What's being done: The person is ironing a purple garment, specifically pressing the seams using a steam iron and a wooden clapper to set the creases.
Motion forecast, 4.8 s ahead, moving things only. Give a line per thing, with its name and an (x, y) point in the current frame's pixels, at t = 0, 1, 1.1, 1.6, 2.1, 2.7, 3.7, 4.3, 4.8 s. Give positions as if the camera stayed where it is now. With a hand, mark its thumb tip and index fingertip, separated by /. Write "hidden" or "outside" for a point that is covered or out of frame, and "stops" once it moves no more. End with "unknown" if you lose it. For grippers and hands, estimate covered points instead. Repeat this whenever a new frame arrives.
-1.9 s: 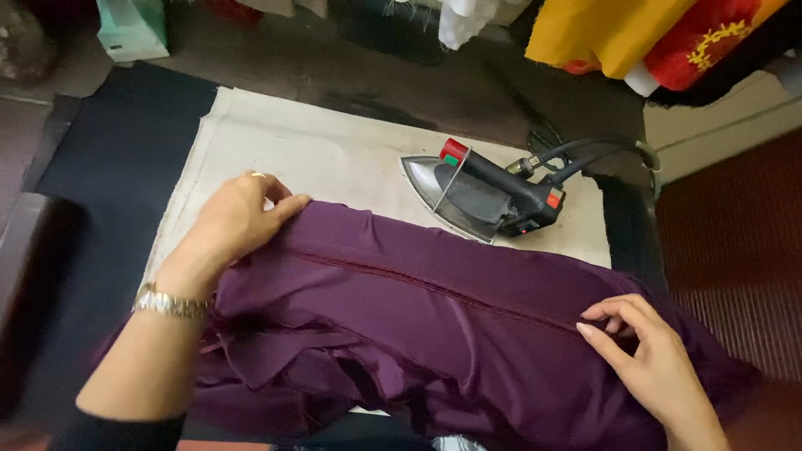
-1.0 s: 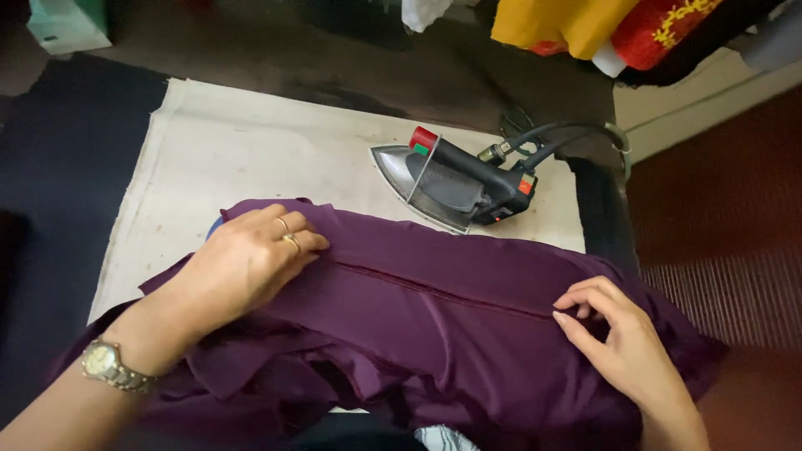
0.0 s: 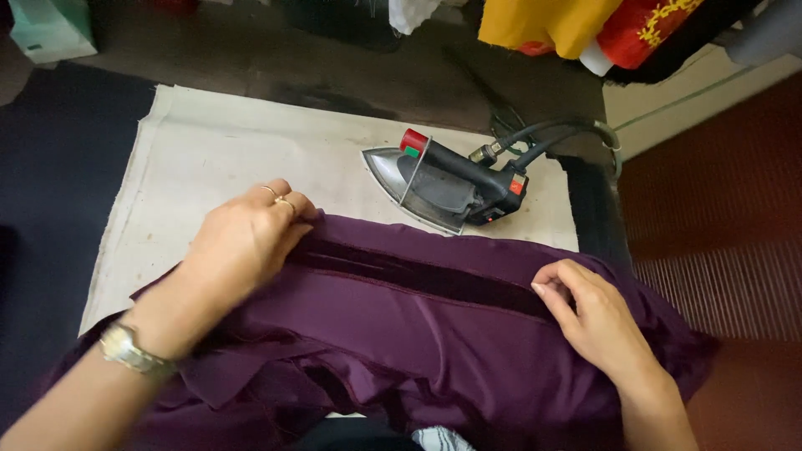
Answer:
purple garment: (395, 328) (370, 318) (371, 316) (367, 318) (351, 319) (331, 322) (315, 325) (328, 326) (339, 318)
steam iron: (442, 185) (442, 185) (442, 185) (442, 185) (442, 185) (447, 173) (496, 283) (400, 250) (292, 222)
left hand: (309, 226)/(308, 216) (283, 274)/(273, 231) (269, 272)/(266, 228) (224, 272)/(223, 230) (209, 284)/(208, 248) (247, 257)/(209, 261) (259, 226)/(221, 227) (232, 238)/(201, 225) (67, 276)/(43, 266)
right hand: (537, 288)/(537, 289) (426, 338)/(411, 286) (417, 337)/(401, 282) (423, 351)/(423, 273) (483, 196)/(486, 156) (419, 133)/(438, 153) (488, 286)/(509, 277) (363, 246)/(384, 247) (221, 224)/(301, 190)

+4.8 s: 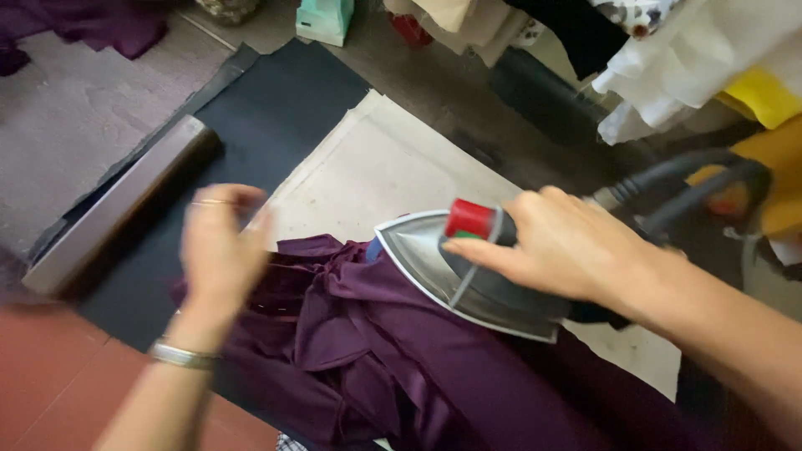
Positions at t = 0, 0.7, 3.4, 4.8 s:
purple garment: (414, 363) (414, 363) (414, 363) (457, 355)
steam iron: (482, 269) (557, 334) (558, 257) (558, 257)
wooden clapper: (123, 207) (197, 161) hidden hidden
left hand: (266, 213)/(258, 197) (183, 216)/(156, 173) (283, 308)/(308, 238) (320, 290)/(312, 262)
right hand: (448, 249)/(534, 258) (540, 324)/(632, 344) outside outside

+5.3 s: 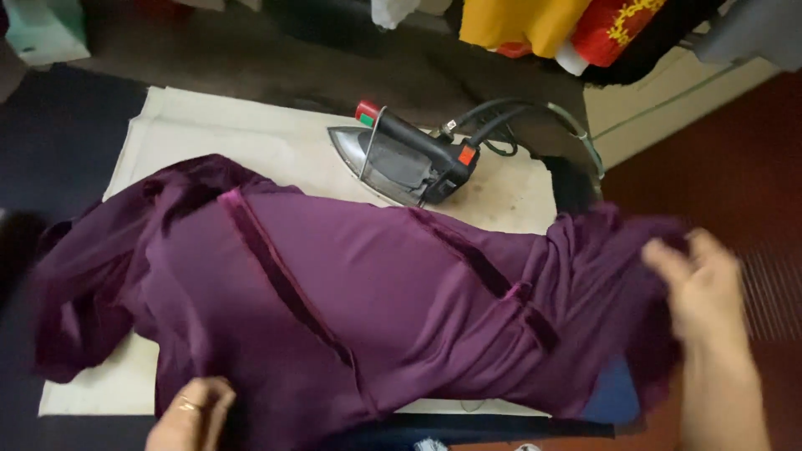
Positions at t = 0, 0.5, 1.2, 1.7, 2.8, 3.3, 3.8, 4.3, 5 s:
purple garment: (345, 294) (345, 291) (354, 303) (375, 302) (326, 325) (333, 299) (340, 298) (337, 299) (332, 289)
left hand: (236, 401)/(231, 395) (279, 438)/(253, 402) (274, 449)/(258, 427) (203, 375)/(206, 371) (239, 385)/(252, 373) (245, 335)/(254, 288) (391, 416)/(379, 394) (358, 408)/(367, 388) (388, 367)/(368, 351)
right hand: (641, 250)/(652, 237) (641, 294)/(632, 283) (589, 304)/(579, 246) (605, 226)/(601, 220) (496, 313)/(494, 235) (483, 359)/(455, 361) unknown

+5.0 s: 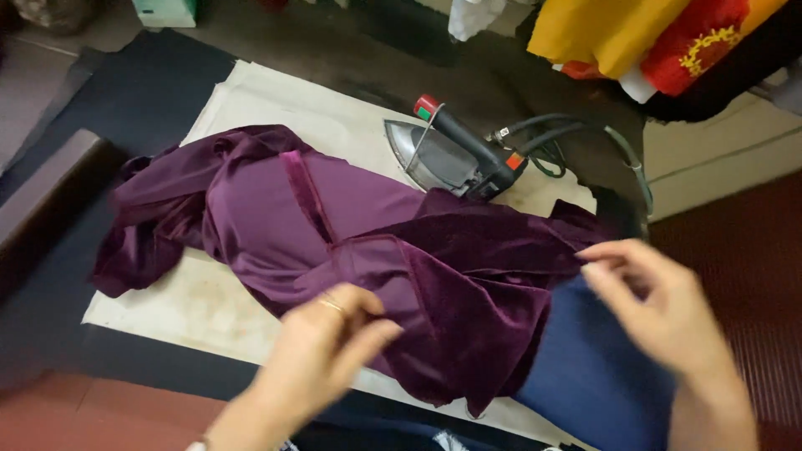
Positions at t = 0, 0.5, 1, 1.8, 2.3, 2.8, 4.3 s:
purple garment: (357, 251) (358, 252) (372, 268) (371, 261) (377, 266) (377, 272) (392, 260)
left hand: (396, 329)/(379, 312) (437, 330)/(431, 323) (495, 433)/(526, 424) (211, 133)/(190, 153) (153, 103)/(120, 94) (318, 125)/(319, 156) (342, 136)/(339, 186)
right hand: (591, 271)/(582, 252) (502, 224)/(497, 220) (676, 264)/(672, 260) (657, 367)/(653, 366) unknown

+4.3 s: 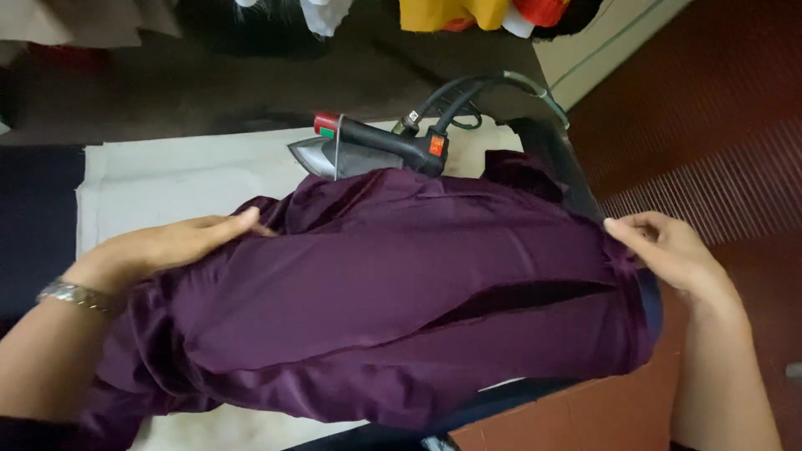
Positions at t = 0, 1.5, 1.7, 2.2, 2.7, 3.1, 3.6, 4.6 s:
purple garment: (370, 301) (364, 297) (360, 300) (359, 291) (360, 293) (358, 301) stops
left hand: (261, 211)/(283, 255) (128, 239)/(121, 241) (140, 278)/(126, 268) (119, 330)/(122, 296) (156, 330)/(145, 287) (144, 323)/(150, 295) (101, 303)/(113, 288) (455, 383)/(472, 339)
right hand: (610, 224)/(614, 231) (652, 250)/(657, 249) (663, 292)/(659, 293) (667, 334)/(664, 331) (666, 303)/(667, 287) (658, 327)/(666, 299) (639, 366)/(633, 341) (501, 317)/(487, 287)

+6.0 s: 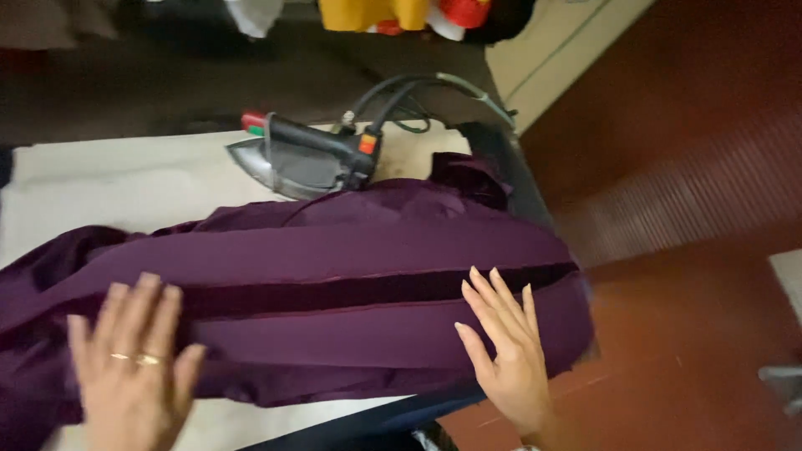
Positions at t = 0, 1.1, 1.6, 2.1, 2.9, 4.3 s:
purple garment: (294, 301) (273, 299) (273, 299) (273, 299) (273, 299) (278, 307)
steam iron: (303, 158) (312, 153) (322, 142) (546, 174) (576, 301) (325, 311)
left hand: (202, 346)/(175, 293) (384, 314)/(387, 284) unknown
right hand: (462, 326)/(464, 285) (361, 141)/(361, 127) (272, 110)/(306, 122) (559, 131)/(607, 156) (583, 304)/(601, 301) (286, 322)/(338, 306)

